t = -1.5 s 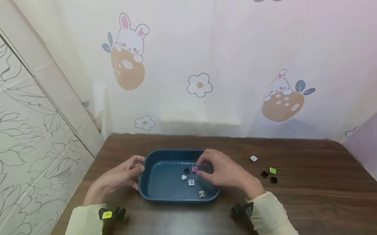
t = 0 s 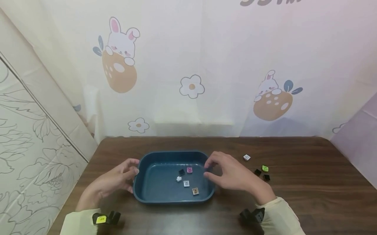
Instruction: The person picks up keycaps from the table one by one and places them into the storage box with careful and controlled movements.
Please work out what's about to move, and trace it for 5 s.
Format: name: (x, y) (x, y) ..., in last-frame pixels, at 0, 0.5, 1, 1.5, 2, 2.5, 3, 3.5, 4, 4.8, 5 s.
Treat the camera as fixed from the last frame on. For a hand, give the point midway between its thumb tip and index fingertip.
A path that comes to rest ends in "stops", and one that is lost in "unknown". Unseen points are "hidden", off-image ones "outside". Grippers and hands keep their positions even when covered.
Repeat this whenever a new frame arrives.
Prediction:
right hand: (211, 173) (218, 173) (228, 176) (233, 179) (244, 183) (250, 187) (257, 190) (264, 193) (273, 199) (277, 205) (276, 205)

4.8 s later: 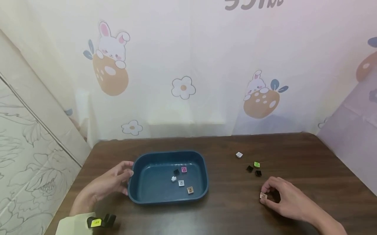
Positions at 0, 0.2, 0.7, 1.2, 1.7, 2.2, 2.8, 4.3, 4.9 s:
light tan keycap: (263, 196) (263, 195) (263, 194) (264, 194) (262, 190) (259, 186) (250, 179) (232, 171) (225, 169)
right hand: (268, 199) (268, 198) (267, 197) (268, 197) (267, 193) (263, 188) (254, 182) (235, 175) (228, 173)

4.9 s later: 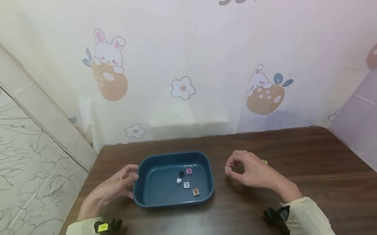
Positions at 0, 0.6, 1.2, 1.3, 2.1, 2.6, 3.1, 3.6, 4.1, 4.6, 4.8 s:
light tan keycap: (228, 169) (221, 170) (217, 169) (215, 169) (208, 169) (202, 170) (196, 170) (192, 171) (188, 171) (189, 177) (189, 177)
right hand: (232, 173) (226, 174) (222, 173) (220, 173) (213, 173) (207, 172) (200, 174) (196, 175) (192, 174) stops

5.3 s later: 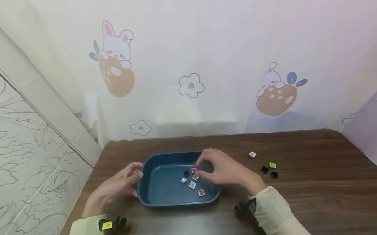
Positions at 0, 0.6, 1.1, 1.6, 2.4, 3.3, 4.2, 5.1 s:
right hand: (202, 173) (211, 169) (218, 168) (223, 169) (230, 168) (237, 168) (242, 167) (257, 164)

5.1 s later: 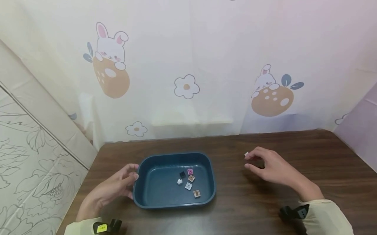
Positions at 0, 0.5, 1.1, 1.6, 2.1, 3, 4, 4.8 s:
black keycap: hidden hidden hidden (261, 167) (260, 169) (259, 169) (255, 167) (233, 165)
right hand: (252, 165) (258, 166) (262, 168) (263, 170) (264, 172) (264, 173) (260, 170) (240, 168)

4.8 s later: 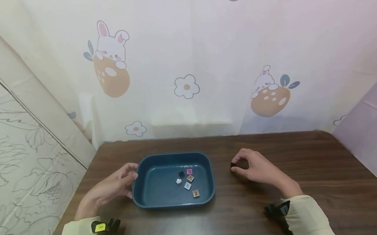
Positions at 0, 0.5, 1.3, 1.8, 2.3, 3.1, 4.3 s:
black keycap: (233, 165) (228, 164) (223, 162) (221, 160) (215, 157) (207, 156) (190, 164)
right hand: (239, 168) (233, 167) (228, 166) (227, 164) (222, 160) (212, 160) (195, 168)

